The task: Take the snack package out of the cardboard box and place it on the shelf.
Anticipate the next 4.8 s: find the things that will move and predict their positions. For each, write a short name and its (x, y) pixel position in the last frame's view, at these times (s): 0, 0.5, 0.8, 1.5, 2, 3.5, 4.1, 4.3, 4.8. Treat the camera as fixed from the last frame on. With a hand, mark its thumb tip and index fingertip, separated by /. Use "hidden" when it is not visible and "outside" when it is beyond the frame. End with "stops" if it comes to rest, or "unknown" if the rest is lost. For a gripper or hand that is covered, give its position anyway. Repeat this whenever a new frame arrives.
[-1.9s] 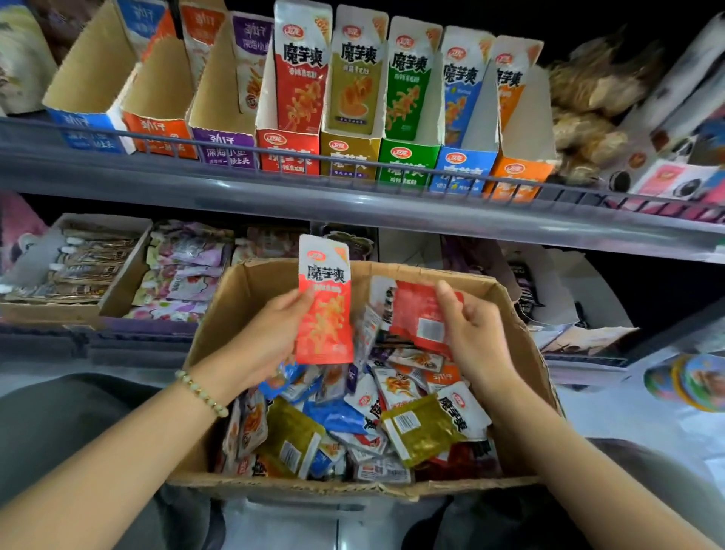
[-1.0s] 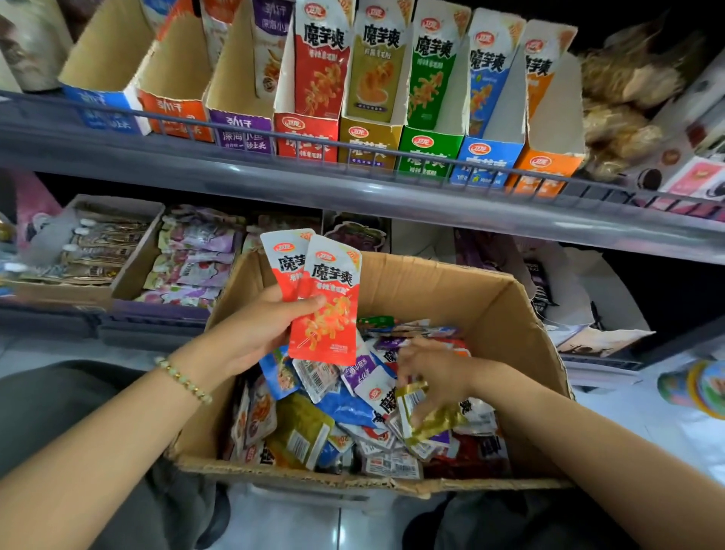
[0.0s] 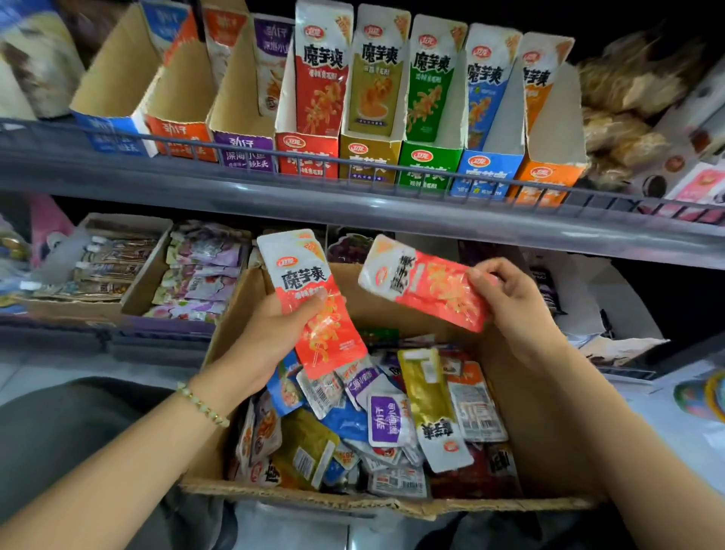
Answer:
red konjac snack packets: (310, 302) (348, 330) (382, 330) (381, 286) (371, 225) (320, 69) (318, 82) (319, 85) (319, 77)
red konjac snack packet: (425, 284) (355, 318) hidden hidden hidden hidden hidden hidden hidden
left hand: (326, 293)/(331, 286) (369, 308)/(367, 297) (404, 334)/(375, 299) (375, 311)/(373, 278) (360, 243)/(350, 224) (305, 102)/(293, 132) (307, 113)/(281, 135) (308, 115)/(280, 135) (275, 124)/(280, 105)
right hand: (469, 273)/(470, 273) (379, 318)/(386, 310) (394, 294)/(380, 284) (382, 270)/(416, 193) (386, 194)/(407, 154) (315, 49)/outside (316, 69)/outside (317, 78)/outside (316, 62)/(318, 6)

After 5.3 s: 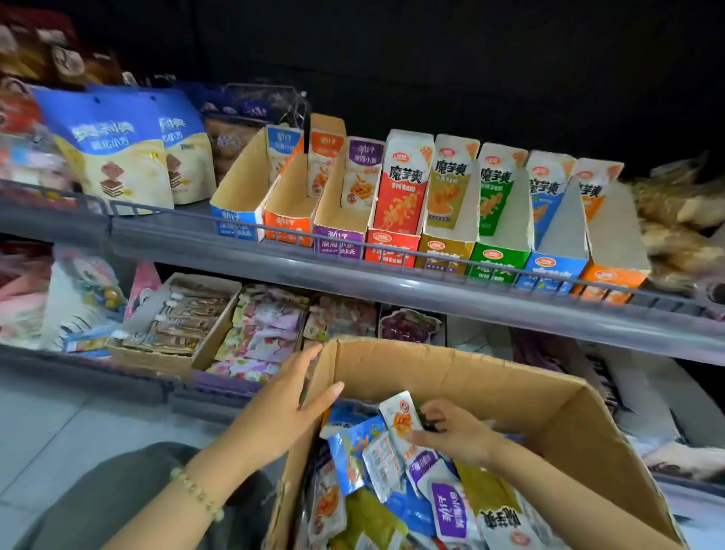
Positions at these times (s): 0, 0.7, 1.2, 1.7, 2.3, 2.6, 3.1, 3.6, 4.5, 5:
purple and white fish snack packets: (410, 437) (444, 430) (394, 396) (430, 425) (451, 394) (411, 388) (407, 394) (399, 389) (395, 379) (370, 263)
purple and white fish snack packet: (453, 510) (453, 510) (500, 532) (530, 422) (464, 394) hidden hidden hidden hidden hidden
purple and white fish snack packet: hidden hidden (468, 454) (467, 453) (466, 451) (465, 451) (492, 517) (482, 454) hidden hidden
left hand: (347, 386)/(329, 338) (451, 426)/(449, 407) (401, 438)/(387, 402) (421, 411)/(416, 400) (462, 391)/(451, 369) (411, 375)/(413, 369) (419, 400)/(433, 396) (415, 381)/(426, 378) (417, 380)/(429, 386) (365, 283)/(363, 266)
right hand: (405, 437)/(413, 417) (448, 427)/(436, 427) (491, 537)/(493, 505) (518, 383)/(504, 379) (491, 353)/(463, 363) (470, 468)/(467, 453) (477, 502)/(466, 464) (480, 446)/(480, 446) (400, 353)/(397, 311) (385, 248)/(382, 231)

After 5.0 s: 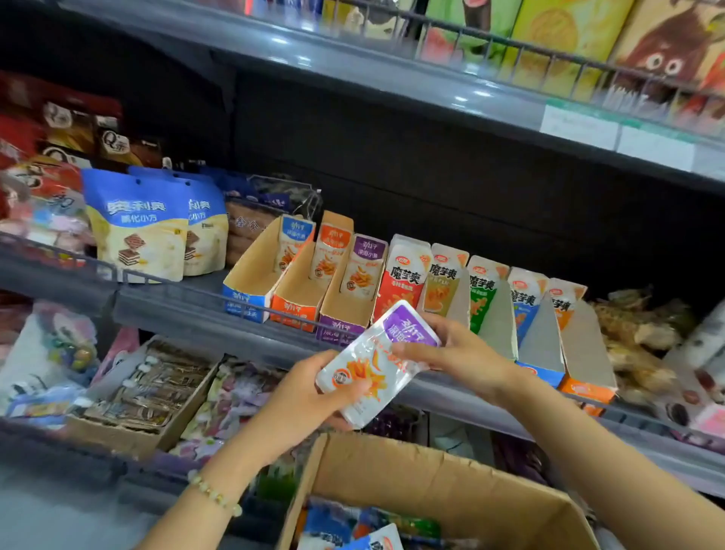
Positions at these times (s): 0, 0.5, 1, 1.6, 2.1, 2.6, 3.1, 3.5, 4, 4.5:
purple and white fish snack packets: (377, 363) (364, 262) (361, 250) (356, 272) stops
blue konjac snack packets: hidden hidden hidden hidden hidden hidden outside (396, 494) (376, 461) (328, 415)
left hand: (371, 382)/(369, 363) (335, 268)/(350, 273) (344, 292)/(336, 297) (344, 297)/(322, 307) (345, 297)/(324, 307) (338, 332)/(333, 302) (332, 492)/(315, 432) (380, 497)/(370, 439) (339, 444)/(348, 437) (322, 437)/(328, 415)
right hand: (391, 350)/(388, 331) (383, 253)/(380, 248) (361, 244)/(365, 215) (359, 267)/(356, 239) (361, 262)/(360, 230) (363, 297)/(353, 261) outside/(344, 516) (403, 515)/(399, 508) outside/(451, 529) (329, 542)/(340, 523)

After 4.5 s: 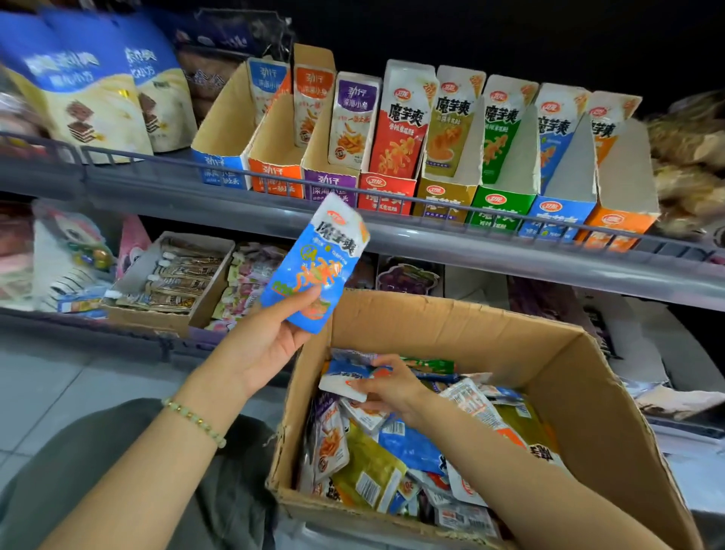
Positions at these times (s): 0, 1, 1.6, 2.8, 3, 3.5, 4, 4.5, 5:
blue konjac snack packets: (316, 263) (362, 324) (354, 326) (332, 301) (346, 306) (390, 337) (436, 306) (527, 225) (648, 99)
blue konjac snack packet: (415, 448) (415, 448) (455, 384) (397, 291) (418, 309) hidden hidden hidden hidden
left hand: (318, 289)/(324, 271) (369, 313)/(369, 296) (364, 312)/(379, 305) (331, 266)/(348, 273) (344, 254)/(367, 267) (404, 322)/(416, 316) (437, 315)/(428, 305) (525, 233)/(522, 203) (563, 151)/(543, 127)
right hand: (348, 383)/(359, 369) (417, 307)/(414, 322) (444, 371)/(434, 364) (441, 300)/(428, 295) (453, 261)/(454, 286) (396, 289)/(410, 258) (461, 257)/(468, 236) (548, 207)/(541, 178) (658, 104)/(686, 72)

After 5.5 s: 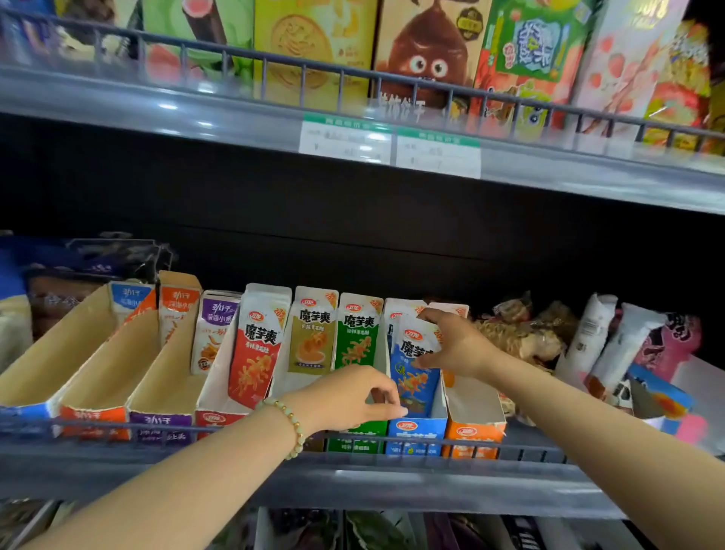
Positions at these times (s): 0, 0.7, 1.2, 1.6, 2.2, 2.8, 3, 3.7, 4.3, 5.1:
blue konjac snack packets: (415, 365) (407, 360) (435, 305) (425, 304) (411, 350) (406, 351) (405, 354) (406, 348) stops
left hand: (410, 406)/(399, 408) (409, 416)/(396, 417) (406, 360)/(383, 349) (418, 316)/(414, 305) (414, 402)/(389, 410) (413, 401)/(390, 408) (413, 400)/(404, 378) outside outside outside
right hand: (412, 361)/(416, 313) (405, 346)/(400, 306) (447, 302)/(450, 283) (449, 308)/(443, 282) (411, 348)/(405, 301) (402, 345)/(391, 291) (408, 349)/(401, 300) outside outside outside

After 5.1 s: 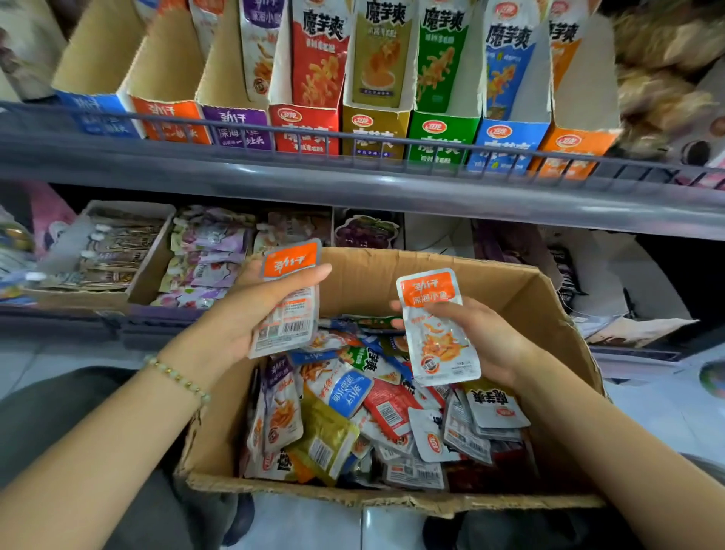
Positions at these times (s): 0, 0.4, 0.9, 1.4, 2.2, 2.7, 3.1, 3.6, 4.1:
orange and white fish snack packets: (287, 298) (303, 313) (256, 342) (216, 322) (256, 329) (274, 277) (293, 237) (250, 199) outside
orange and white fish snack packet: (437, 327) (357, 296) (277, 316) (230, 308) hidden hidden hidden hidden hidden
orange and white fish snack packet: hidden hidden hidden (319, 390) (289, 310) hidden hidden hidden hidden
left hand: (330, 272)/(311, 258) (317, 244)/(330, 261) (273, 258)/(299, 269) (210, 239)/(250, 221) (280, 260)/(305, 243) (263, 240)/(232, 164) (298, 266)/(264, 186) (255, 218)/(211, 129) (126, 7)/outside
right hand: (426, 300)/(402, 298) (357, 260)/(341, 269) (290, 261)/(291, 235) (325, 379)/(328, 367) (293, 259)/(304, 242) (283, 247)/(270, 257) (278, 227)/(305, 183) (256, 195)/(239, 124) outside

